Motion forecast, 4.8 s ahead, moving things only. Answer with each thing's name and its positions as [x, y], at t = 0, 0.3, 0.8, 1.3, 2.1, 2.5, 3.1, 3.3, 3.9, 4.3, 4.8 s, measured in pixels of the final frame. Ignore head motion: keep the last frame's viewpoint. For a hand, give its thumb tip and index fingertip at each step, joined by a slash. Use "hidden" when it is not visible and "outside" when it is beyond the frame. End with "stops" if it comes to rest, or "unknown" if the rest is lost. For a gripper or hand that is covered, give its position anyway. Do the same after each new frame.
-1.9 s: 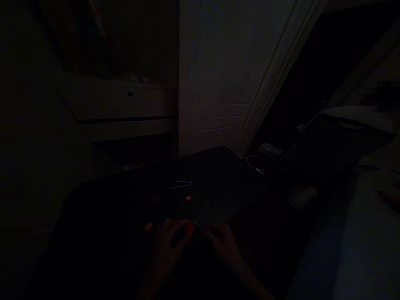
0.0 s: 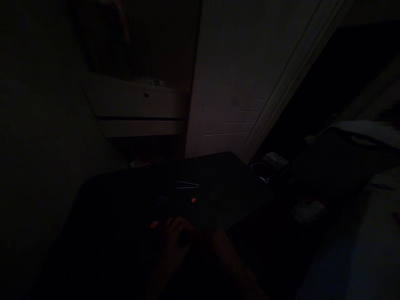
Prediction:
right hand: [196, 242]/[188, 245] [201, 236]/[190, 234] [203, 238]/[192, 234] [205, 242]/[194, 240] [202, 241]/[193, 236] [204, 244]/[194, 242] [201, 240]/[193, 236] [202, 242]/[192, 239] [205, 242]/[196, 235] [205, 239]/[197, 235] [206, 234]/[196, 229]

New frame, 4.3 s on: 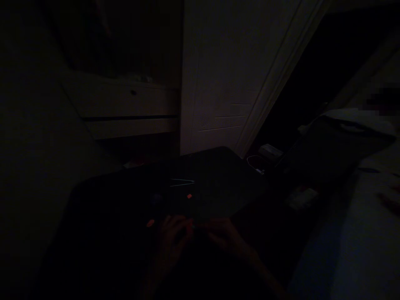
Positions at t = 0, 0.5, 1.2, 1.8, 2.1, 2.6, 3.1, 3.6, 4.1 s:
right hand: [202, 233]/[194, 229] [203, 228]/[193, 224] [204, 228]/[195, 228] [205, 225]/[196, 222] [203, 227]/[195, 226] [204, 225]/[196, 222] [200, 226]/[193, 223] [201, 229]/[191, 225] [205, 231]/[192, 229]

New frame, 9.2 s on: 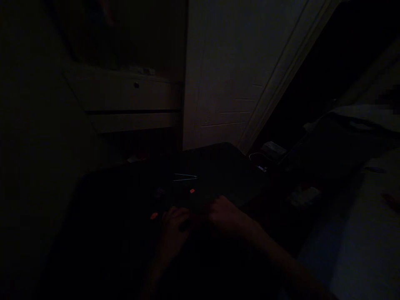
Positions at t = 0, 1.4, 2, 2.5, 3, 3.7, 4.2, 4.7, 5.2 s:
right hand: [206, 220]/[202, 223] [208, 223]/[195, 222] [211, 220]/[200, 220] [214, 218]/[202, 218] [206, 222]/[198, 218] [202, 225]/[194, 225] [205, 229]/[197, 220] [208, 229]/[199, 225] [204, 224]/[196, 222]

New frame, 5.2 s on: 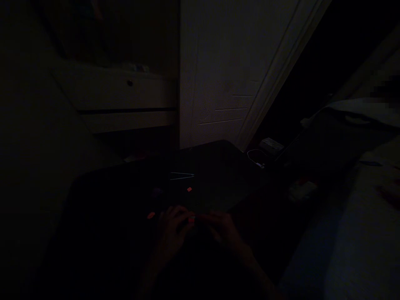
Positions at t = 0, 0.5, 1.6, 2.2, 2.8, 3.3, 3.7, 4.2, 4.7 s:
right hand: [202, 221]/[194, 221] [205, 226]/[197, 224] [208, 227]/[197, 225] [209, 226]/[197, 220] [206, 221]/[196, 220] [208, 219]/[200, 217] [204, 221]/[197, 222] [205, 223]/[196, 225] [205, 225]/[198, 230]

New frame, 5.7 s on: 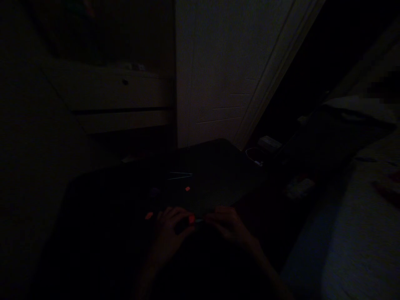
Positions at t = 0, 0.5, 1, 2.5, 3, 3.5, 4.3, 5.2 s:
thin dark hand tool with a pale tip: [204, 219] [201, 217] [200, 216] [204, 210] [200, 216] [200, 220] stops
right hand: [207, 221]/[202, 221] [204, 218]/[199, 220] [201, 215]/[198, 219] [206, 210]/[201, 212] [200, 218]/[195, 218] [203, 221]/[196, 222] [203, 221]/[196, 225] [207, 226]/[199, 228]

